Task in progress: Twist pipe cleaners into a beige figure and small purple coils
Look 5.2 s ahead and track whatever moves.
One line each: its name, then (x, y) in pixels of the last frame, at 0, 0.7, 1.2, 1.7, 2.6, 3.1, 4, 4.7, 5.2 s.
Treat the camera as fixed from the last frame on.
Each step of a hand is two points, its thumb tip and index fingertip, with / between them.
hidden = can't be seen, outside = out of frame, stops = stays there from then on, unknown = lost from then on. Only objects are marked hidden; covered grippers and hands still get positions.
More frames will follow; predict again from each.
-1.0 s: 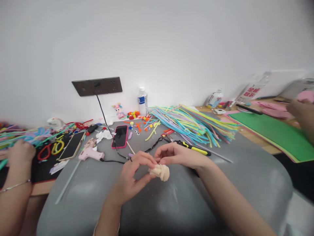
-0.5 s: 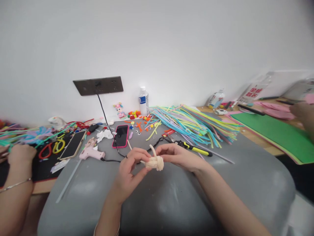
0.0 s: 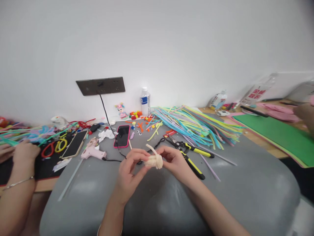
beige pipe cleaner figure: (155, 161) (154, 168) (155, 168) (156, 170) (156, 169) (151, 164) (145, 152) (148, 160) (149, 165)
left hand: (147, 165)/(148, 161) (148, 166)/(149, 159) (150, 166)/(150, 158) (149, 167)/(150, 160) (149, 167)/(150, 159) (146, 160)/(147, 154) (141, 152)/(141, 146) (149, 167)/(144, 151) (148, 175)/(145, 165)
right hand: (153, 160)/(155, 159) (163, 157)/(161, 158) (161, 157)/(155, 157) (162, 155)/(156, 157) (159, 158)/(153, 159) (164, 158)/(163, 153) (157, 147)/(155, 147) (163, 158)/(157, 161) (164, 161)/(160, 166)

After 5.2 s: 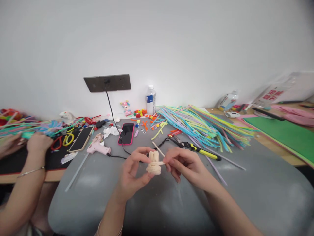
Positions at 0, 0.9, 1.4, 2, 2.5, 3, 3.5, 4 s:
beige pipe cleaner figure: (154, 163) (155, 163) (154, 164) (152, 162) (150, 159) (142, 155) (139, 154) (141, 156)
left hand: (153, 172)/(150, 163) (152, 171)/(149, 164) (150, 171)/(149, 165) (150, 170)/(147, 164) (147, 166)/(142, 161) (140, 161)/(133, 158) (137, 161)/(131, 156) (139, 163)/(133, 158)
right hand: (169, 160)/(164, 164) (170, 163)/(165, 168) (170, 163)/(164, 169) (167, 165)/(160, 168) (162, 166)/(157, 165) (156, 171)/(150, 162) (150, 179)/(141, 163) (151, 184)/(141, 167)

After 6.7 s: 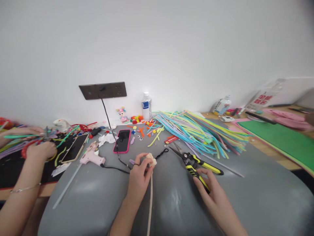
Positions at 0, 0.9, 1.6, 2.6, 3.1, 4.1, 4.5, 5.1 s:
black and yellow pliers: (190, 163) (179, 171) (180, 172) (178, 172) (177, 169) (186, 173) stops
left hand: (150, 166)/(152, 164) (150, 165)/(153, 164) (151, 164)/(146, 151) (152, 165)/(149, 153) (151, 164)/(148, 154) (130, 164)/(133, 160) (134, 158)/(135, 155) (187, 168)/(188, 164)
right hand: (195, 178)/(195, 173) (185, 187)/(185, 175) (185, 186)/(183, 175) (184, 186)/(184, 176) (184, 182)/(182, 174) (195, 181)/(196, 177) (211, 177)/(215, 183) (204, 171)/(207, 175)

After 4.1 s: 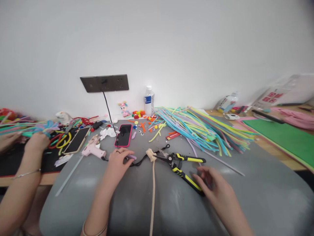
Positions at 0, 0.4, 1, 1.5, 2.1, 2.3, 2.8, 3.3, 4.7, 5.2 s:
long purple pipe cleaner: (195, 154) (195, 154) (198, 152) (204, 148) (237, 137) (310, 64) (227, 135) (204, 170) (207, 160) (215, 165)
left hand: (130, 158)/(133, 154) (135, 152)/(136, 149) (188, 164)/(188, 159) (184, 158)/(185, 160) (184, 162)/(185, 158) (182, 161)/(184, 156) unknown
right hand: (195, 176)/(196, 172) (212, 173)/(214, 179) (205, 168)/(207, 172) (214, 164)/(215, 169) (263, 153)/(255, 149) (300, 126)/(309, 136) (209, 151)/(203, 150) (179, 173)/(178, 175) (163, 165)/(168, 167) (162, 168)/(163, 169)

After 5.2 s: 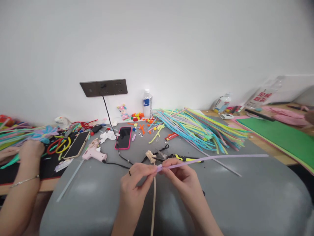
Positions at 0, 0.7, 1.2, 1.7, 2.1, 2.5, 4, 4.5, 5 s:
long purple pipe cleaner: (209, 158) (231, 186) (219, 185) (234, 190) (194, 205) (213, 197) (176, 107) (170, 106) (182, 128)
left hand: (153, 172)/(158, 173) (148, 166)/(151, 164) (152, 169)/(156, 170) (160, 173)/(157, 181) (152, 168)/(152, 178) (159, 177)/(157, 170) (157, 124)/(156, 123) (157, 125)/(155, 126) (153, 115)/(151, 120)
right hand: (163, 168)/(163, 168) (168, 163)/(166, 164) (164, 172)/(164, 176) (167, 174)/(165, 178) (158, 182)/(156, 178) (166, 176)/(164, 178) (156, 120)/(156, 121) (154, 119)/(154, 121) (153, 118)/(152, 120)

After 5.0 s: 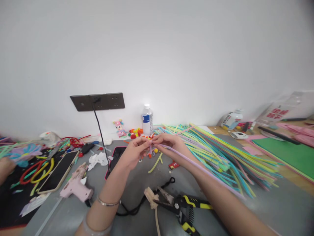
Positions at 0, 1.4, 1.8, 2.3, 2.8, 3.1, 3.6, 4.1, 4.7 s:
long purple pipe cleaner: (194, 164) (170, 136) (165, 135) (168, 131) (179, 139) (190, 150) (169, 140) (168, 135) (172, 139)
left hand: (155, 141)/(152, 145) (161, 158)/(159, 161) (161, 158)/(157, 159) (160, 158)/(155, 159) (160, 150)/(155, 152) (158, 147)/(154, 149) (157, 147)/(155, 146) (160, 156)/(160, 157) (159, 152)/(156, 155)
right hand: (154, 145)/(153, 146) (157, 152)/(158, 153) (156, 152)/(157, 152) (155, 150)/(157, 151) (157, 146)/(157, 149) (156, 146)/(157, 150) (156, 146)/(155, 148) (157, 152)/(159, 154) (156, 148)/(159, 148)

